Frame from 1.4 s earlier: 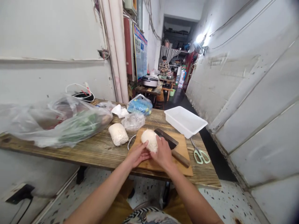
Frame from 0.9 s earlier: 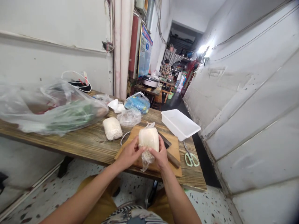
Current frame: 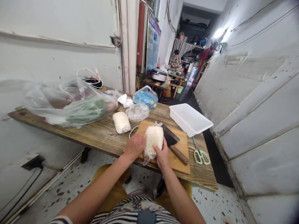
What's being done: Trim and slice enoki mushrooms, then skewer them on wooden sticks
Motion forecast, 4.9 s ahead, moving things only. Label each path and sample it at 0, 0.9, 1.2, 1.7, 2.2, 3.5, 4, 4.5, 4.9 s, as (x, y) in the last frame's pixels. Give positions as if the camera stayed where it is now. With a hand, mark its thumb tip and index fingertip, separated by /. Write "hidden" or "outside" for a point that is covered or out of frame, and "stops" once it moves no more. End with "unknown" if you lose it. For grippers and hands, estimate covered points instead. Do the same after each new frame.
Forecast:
enoki mushroom bunch: (154, 141) (149, 147) (153, 143) (152, 148) (158, 140) (156, 144) (156, 161) (150, 146) (148, 149)
clear plastic mushroom wrapper: (152, 144) (147, 152) (148, 151) (146, 151) (156, 135) (144, 139) (138, 151) (146, 149) (141, 149)
left hand: (143, 134)/(143, 139) (144, 128)/(142, 137) (144, 127)/(142, 136) (148, 130)/(144, 139) (154, 151)/(152, 144) (132, 134)/(128, 136) (133, 126)/(137, 128) unknown
right hand: (153, 145)/(161, 135) (154, 152)/(154, 137) (150, 147)/(167, 128) (155, 146)/(168, 128) (170, 134)/(172, 133) (169, 136)/(166, 135) (171, 144)/(157, 132) (151, 142)/(159, 129) (152, 146)/(153, 135)

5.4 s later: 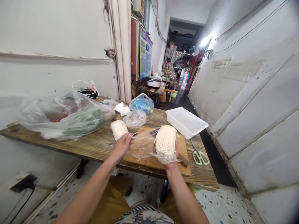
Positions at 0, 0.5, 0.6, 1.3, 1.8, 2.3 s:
enoki mushroom bunch: (166, 143) (169, 146) (168, 146) (139, 153) (124, 155) (124, 156)
clear plastic mushroom wrapper: (146, 146) (142, 147) (147, 152) (139, 178) (137, 183) (153, 158)
left hand: (132, 136)/(134, 136) (114, 126)/(116, 125) (127, 128)/(129, 129) (132, 138)/(142, 142) (113, 141)/(134, 140) (114, 144)/(130, 142)
right hand: (175, 140)/(162, 136) (170, 140)/(160, 135) (173, 140)/(162, 135) (144, 144)/(144, 136) (145, 153)/(142, 145) (158, 147)/(154, 152)

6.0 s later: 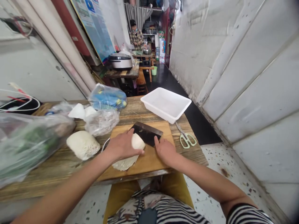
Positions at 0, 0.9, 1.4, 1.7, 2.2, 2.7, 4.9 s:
cleaver with wooden handle: (149, 134) (151, 134) (150, 135) (147, 136) (147, 137) (148, 138) (142, 134)
left hand: (143, 151)/(133, 129) (140, 147)/(129, 124) (143, 148)/(136, 133) (142, 152)/(135, 138) (141, 150)/(134, 143) (141, 149)/(134, 142) (143, 149)/(137, 140)
right hand: (160, 145)/(156, 137) (167, 146)/(166, 147) (163, 146)/(163, 145) (161, 147)/(161, 146) (163, 149)/(161, 146) (166, 151)/(163, 146) (156, 153)/(152, 151)

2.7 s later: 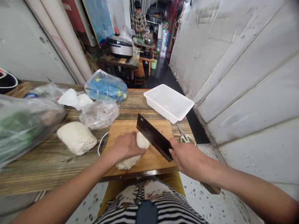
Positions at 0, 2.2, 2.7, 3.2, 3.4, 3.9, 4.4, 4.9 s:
enoki mushroom bunch: (133, 151) (133, 152) (133, 152) (134, 153) (134, 152) (133, 154) (126, 152) (121, 137)
cleaver with wooden handle: (156, 138) (149, 134) (148, 135) (148, 135) (148, 135) (144, 135) (162, 132) (173, 143)
left hand: (145, 148)/(137, 140) (147, 148)/(138, 138) (146, 147)/(139, 139) (147, 148)/(140, 139) (147, 148)/(140, 140) (146, 148)/(141, 140) (140, 141)/(136, 140) (135, 133)/(132, 126)
right hand: (175, 153)/(171, 148) (162, 154)/(158, 151) (162, 154)/(157, 151) unknown

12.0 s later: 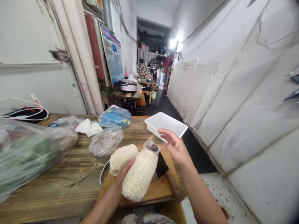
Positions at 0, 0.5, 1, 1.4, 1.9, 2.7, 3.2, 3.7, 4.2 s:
enoki mushroom bunch: (141, 174) (155, 175) (163, 174) (176, 165) (169, 184) (165, 174) (160, 178) (175, 174) (174, 177)
left hand: (136, 161)/(141, 156) (157, 164)/(159, 157) (158, 169)/(156, 157) (170, 172)/(168, 167) (166, 167)/(165, 173) (163, 175)/(155, 170) (158, 167)/(152, 161) (164, 183)/(171, 180) (165, 187)/(165, 189)
right hand: (161, 145)/(157, 133) (167, 162)/(158, 158) (173, 166)/(168, 156) (169, 168)/(182, 156) (173, 174)/(175, 164) (169, 160)/(171, 155) (170, 171)/(160, 164) (178, 165)/(175, 158) (177, 169)/(173, 161)

